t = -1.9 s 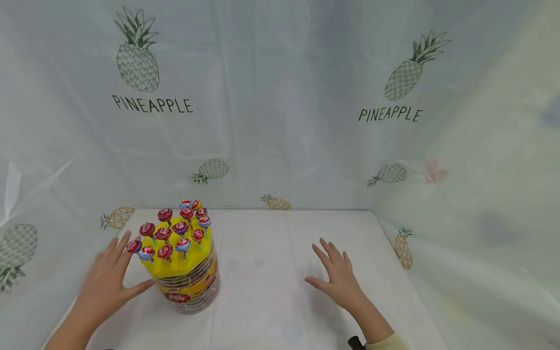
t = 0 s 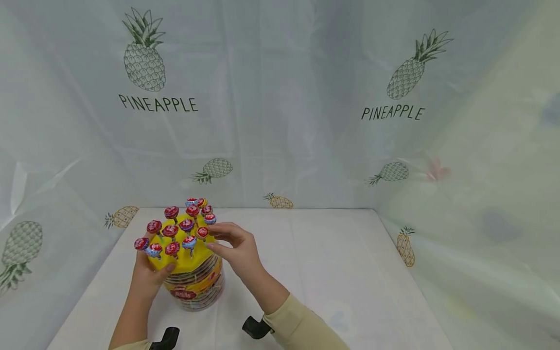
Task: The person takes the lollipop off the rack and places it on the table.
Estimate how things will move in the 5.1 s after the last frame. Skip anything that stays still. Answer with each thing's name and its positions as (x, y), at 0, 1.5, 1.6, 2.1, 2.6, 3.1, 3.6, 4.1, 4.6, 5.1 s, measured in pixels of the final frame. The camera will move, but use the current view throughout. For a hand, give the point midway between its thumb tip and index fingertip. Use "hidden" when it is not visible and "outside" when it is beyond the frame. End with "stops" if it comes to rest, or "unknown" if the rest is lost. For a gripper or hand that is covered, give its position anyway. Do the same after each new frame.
lollipop tub with yellow rack lid: (190, 267) (190, 266) (190, 266) (190, 265) (190, 265) (194, 258) (201, 249) stops
orange lollipop with green stick: (203, 234) (240, 232) (242, 232) (247, 238) (246, 247) stops
left hand: (159, 245) (157, 244) (157, 244) (158, 243) (158, 243) (165, 238) (174, 228) stops
right hand: (206, 239) (241, 231) (244, 232) (247, 241) (245, 250) (244, 254) (244, 255) (247, 249) (241, 226) (230, 212)

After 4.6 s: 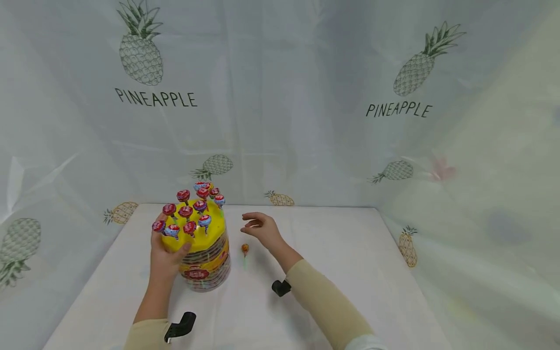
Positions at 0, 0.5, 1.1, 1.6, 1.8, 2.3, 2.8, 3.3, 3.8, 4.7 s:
blue lollipop with green stick: (219, 200) (219, 200) (218, 202) (218, 203) (220, 199) (240, 203) (248, 220) (253, 232) (255, 241) (253, 247)
right hand: (241, 225) (230, 211) (215, 205) (214, 203) (216, 199) (237, 202) (247, 218) (251, 229) (253, 241) (252, 249)

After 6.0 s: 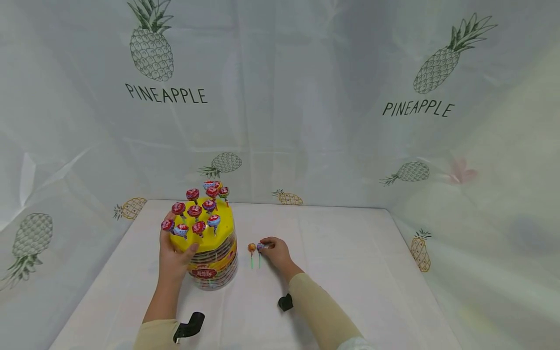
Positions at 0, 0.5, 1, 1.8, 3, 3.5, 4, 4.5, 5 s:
green lollipop with red stick: (224, 193) (224, 193) (224, 193) (223, 194) (229, 190) (246, 203) (256, 221) (262, 230) (268, 236)
right hand: (260, 250) (262, 244) (250, 220) (223, 200) (226, 191) (244, 204) (255, 218) (262, 227) (266, 237)

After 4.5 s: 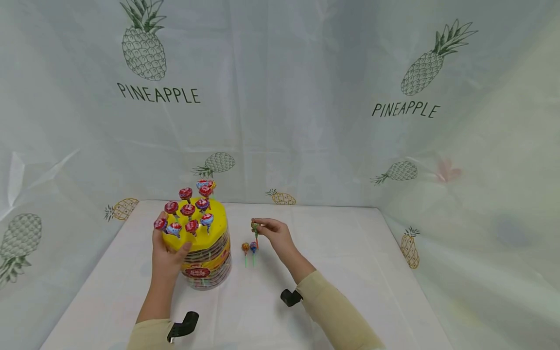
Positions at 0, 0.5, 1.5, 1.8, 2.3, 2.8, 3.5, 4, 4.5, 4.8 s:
green lollipop with red stick: (255, 228) (261, 235) (262, 247) stops
right hand: (255, 226) (259, 235) (261, 247) (260, 247) (260, 247) (261, 245) (241, 217) (220, 200) (212, 188) (209, 186)

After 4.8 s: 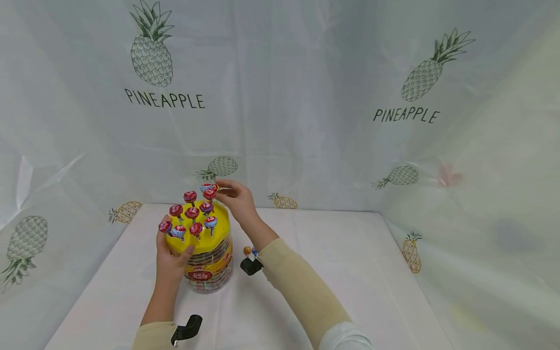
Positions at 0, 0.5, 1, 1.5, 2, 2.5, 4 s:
yellow-orange lollipop with green stick: (215, 188) (221, 185) (240, 192) (257, 206) (269, 219) (276, 237) (273, 249)
right hand: (213, 189) (219, 185) (239, 190) (259, 205) (271, 218) (275, 237) (270, 251)

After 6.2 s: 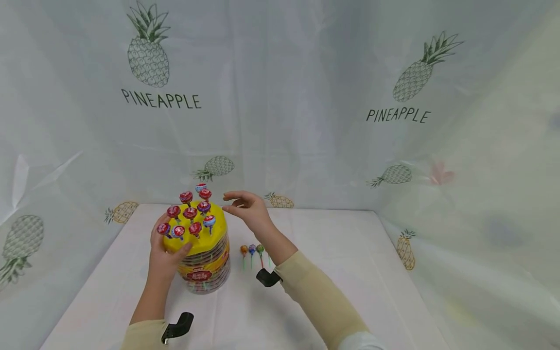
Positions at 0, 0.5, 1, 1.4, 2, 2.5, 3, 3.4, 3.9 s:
red lollipop with red stick: (205, 194) (205, 194) (204, 196) (208, 190) (238, 197) (253, 209) (266, 221) (275, 229) (279, 240)
right hand: (223, 202) (206, 195) (202, 194) (209, 187) (238, 192) (252, 205) (264, 219) (272, 229) (278, 240)

